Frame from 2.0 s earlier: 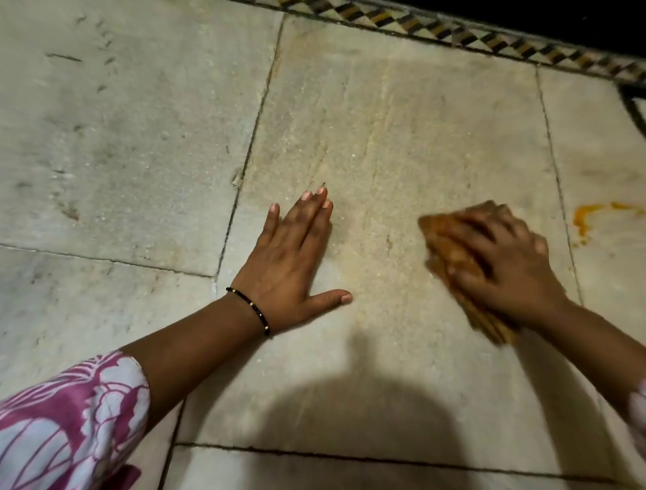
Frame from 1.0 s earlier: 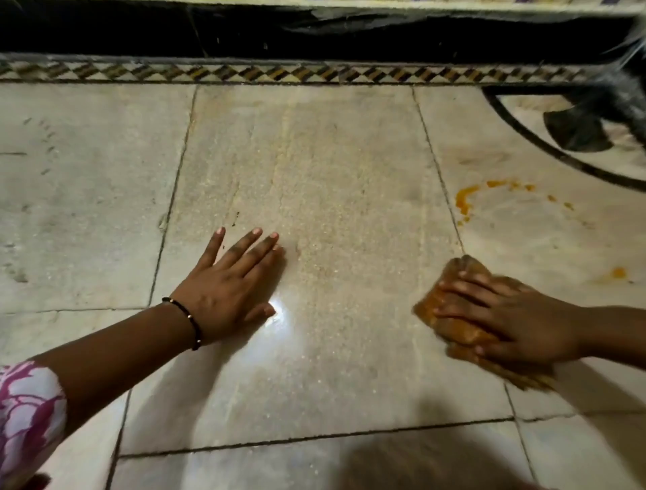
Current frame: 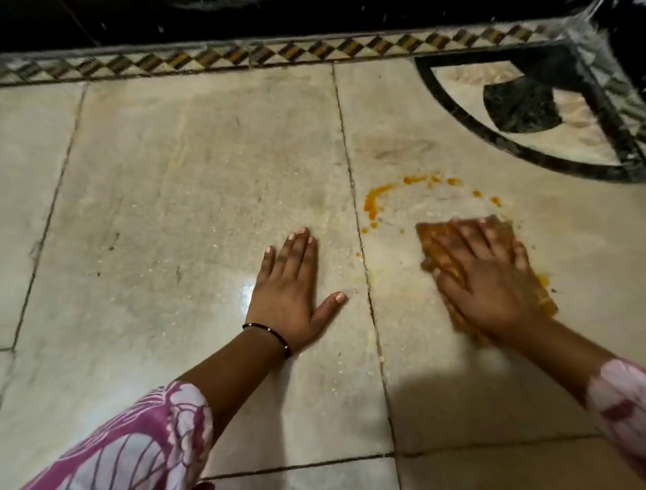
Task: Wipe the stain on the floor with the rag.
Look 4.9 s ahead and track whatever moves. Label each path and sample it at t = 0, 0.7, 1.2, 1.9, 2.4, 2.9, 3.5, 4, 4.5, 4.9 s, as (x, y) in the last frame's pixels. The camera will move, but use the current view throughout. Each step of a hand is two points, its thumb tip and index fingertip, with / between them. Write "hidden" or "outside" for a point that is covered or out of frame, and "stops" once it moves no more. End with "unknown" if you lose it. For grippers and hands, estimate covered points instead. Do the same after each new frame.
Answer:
orange-brown patterned rag: (482, 275) (460, 250) (522, 307) (575, 332) (597, 353) (521, 335) (515, 251) (477, 232) (432, 219) (438, 176)
left hand: (342, 288)/(312, 237) (349, 296)/(311, 235) (349, 296)/(312, 236) (414, 331)/(394, 261) (402, 294)/(382, 236) (400, 294)/(381, 237) (398, 295)/(378, 239) (399, 294)/(376, 241) (396, 293)/(349, 235) (398, 294)/(330, 240)
right hand: (437, 269)/(437, 230) (410, 243)/(412, 206) (482, 320)/(462, 276) (526, 318)/(528, 270) (548, 341)/(544, 295) (472, 344)/(466, 300) (474, 255)/(468, 213) (438, 238)/(428, 205) (394, 240)/(379, 206) (396, 185)/(392, 155)

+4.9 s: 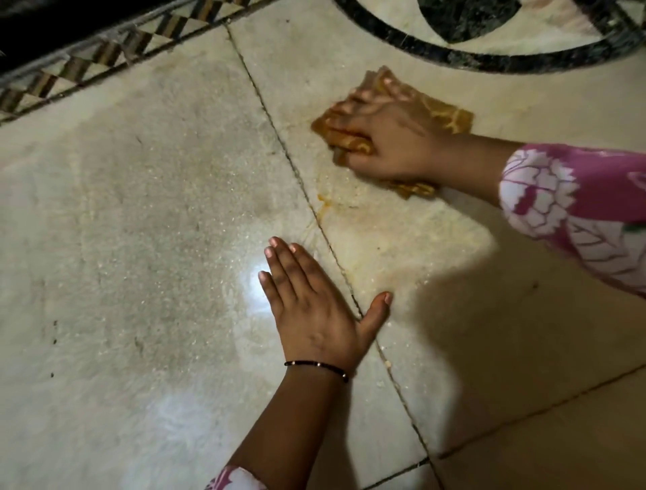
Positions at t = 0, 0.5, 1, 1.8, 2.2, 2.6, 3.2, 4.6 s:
orange-brown patterned rag: (392, 131) (410, 148) (451, 184) (487, 222) (576, 317) (520, 334) (493, 267) (440, 102)
left hand: (384, 287)/(292, 248) (382, 287)/(288, 247) (355, 314)/(265, 271) (356, 314)/(265, 271) (352, 315)/(264, 272) (352, 317)/(266, 275) (351, 314)/(266, 272) (345, 256)/(291, 205)
right hand: (344, 160)/(332, 120) (364, 178)/(347, 138) (409, 203)/(382, 172) (422, 223)/(411, 186) (508, 325)/(489, 271) (465, 358)/(441, 310) (436, 288)/(419, 241) (388, 98)/(384, 64)

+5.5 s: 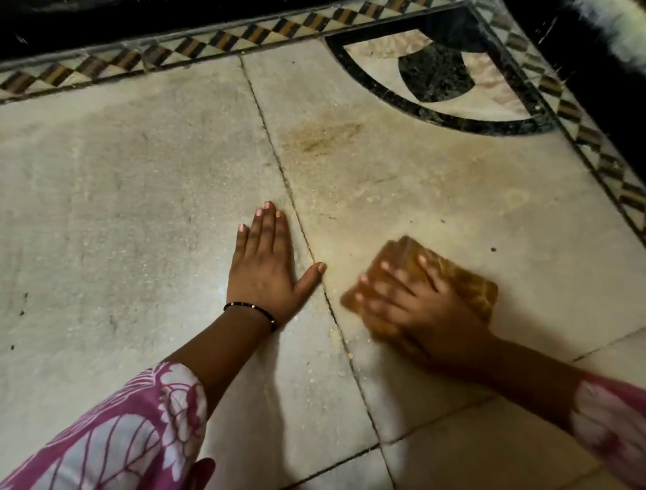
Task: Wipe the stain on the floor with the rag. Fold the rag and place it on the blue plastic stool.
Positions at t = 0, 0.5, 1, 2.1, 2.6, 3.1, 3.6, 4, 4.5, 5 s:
orange-brown patterned rag: (420, 299) (462, 326) hidden hidden hidden hidden hidden hidden hidden hidden
left hand: (321, 260)/(279, 208) (263, 223)/(258, 187) unknown

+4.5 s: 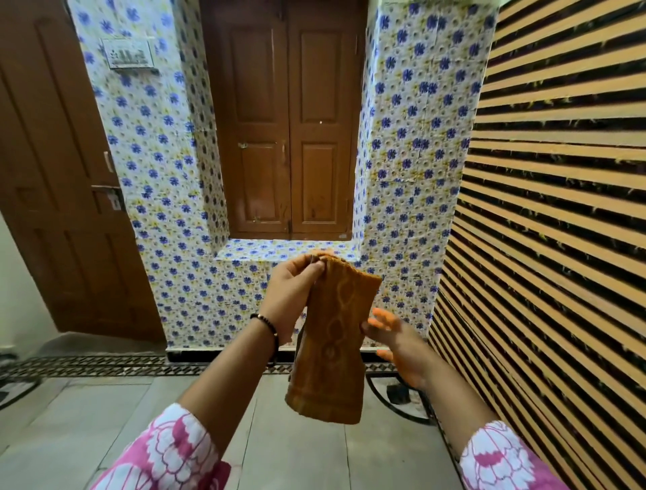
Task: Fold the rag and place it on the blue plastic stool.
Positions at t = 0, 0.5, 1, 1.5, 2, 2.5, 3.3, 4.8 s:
orange-brown patterned rag: (333, 341) (316, 314) (348, 334) (355, 286) (361, 311) (351, 379) outside hidden
left hand: (322, 264)/(332, 265) (264, 266)/(269, 270) (312, 306)/(330, 311) (316, 285)/(327, 278) (328, 278)/(336, 281) (308, 332)/(326, 358) outside unknown
right hand: (355, 320)/(362, 310) (327, 280)/(317, 286) (371, 276)/(363, 278) (390, 283)/(380, 269) (402, 284)/(396, 280) (376, 373)/(372, 350) outside unknown

